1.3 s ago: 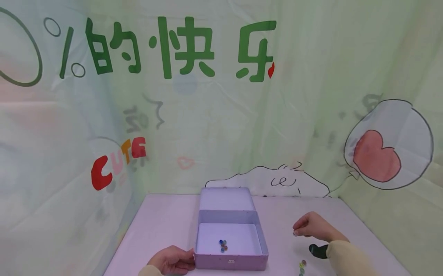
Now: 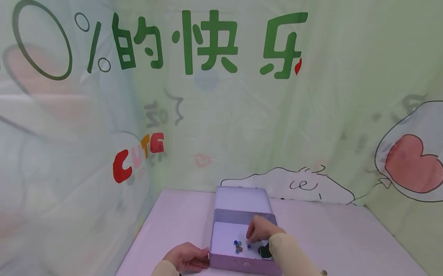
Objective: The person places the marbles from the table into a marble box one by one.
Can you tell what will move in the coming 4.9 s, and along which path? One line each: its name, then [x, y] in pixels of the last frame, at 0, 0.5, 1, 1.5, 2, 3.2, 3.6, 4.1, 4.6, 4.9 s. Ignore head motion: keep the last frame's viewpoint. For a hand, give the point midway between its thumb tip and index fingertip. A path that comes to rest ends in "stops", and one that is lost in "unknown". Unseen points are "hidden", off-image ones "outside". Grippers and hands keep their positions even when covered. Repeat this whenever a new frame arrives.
amber glass marble: [324, 273] [324, 273] [324, 273] [324, 273] [327, 273] [340, 258] [299, 239] [260, 241] [255, 244] [247, 253]
right hand: [259, 239] [267, 231] [331, 231] [341, 258] [337, 270] [345, 253] [308, 236] [270, 237] [265, 240] [265, 238]

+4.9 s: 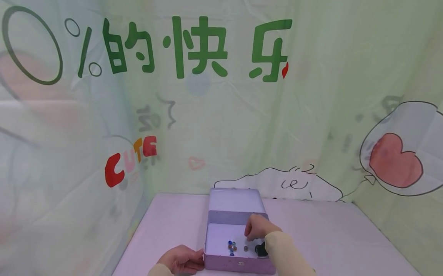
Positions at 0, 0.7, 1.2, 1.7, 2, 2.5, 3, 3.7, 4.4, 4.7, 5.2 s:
yellow-green glass marble: [314, 272] [314, 272] [314, 272] [315, 271] [314, 271] [319, 262] [322, 257] [262, 229] [245, 246] [236, 256] [236, 256]
right hand: [258, 237] [310, 225] [323, 254] [325, 268] [322, 267] [327, 259] [329, 252] [273, 228] [256, 242] [257, 240] [271, 228]

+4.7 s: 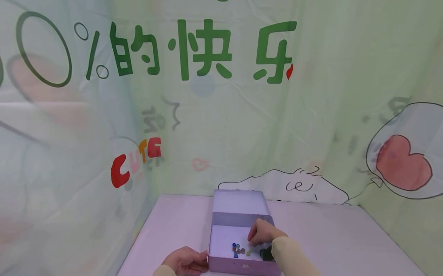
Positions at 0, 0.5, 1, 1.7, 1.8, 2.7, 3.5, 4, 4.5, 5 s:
pale teal glass marble: outside outside outside outside outside [335, 266] [268, 234] [252, 245] [247, 253] hidden
right hand: [261, 242] [276, 230] [331, 241] [331, 275] outside [343, 262] [279, 234] [262, 243] [262, 240] [295, 229]

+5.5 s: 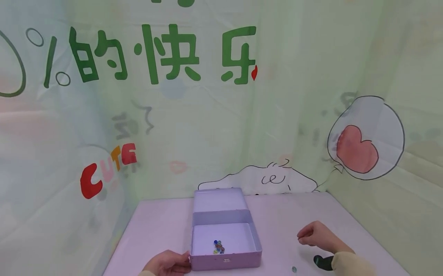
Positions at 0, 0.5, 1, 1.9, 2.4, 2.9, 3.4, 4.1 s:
pale teal glass marble: [294, 269] [294, 269] [288, 267] [309, 250] [281, 233] [246, 228] [229, 240] [222, 248]
right hand: [307, 238] [307, 265] [297, 265] [315, 246] [288, 230] [254, 226] [238, 236] [240, 233]

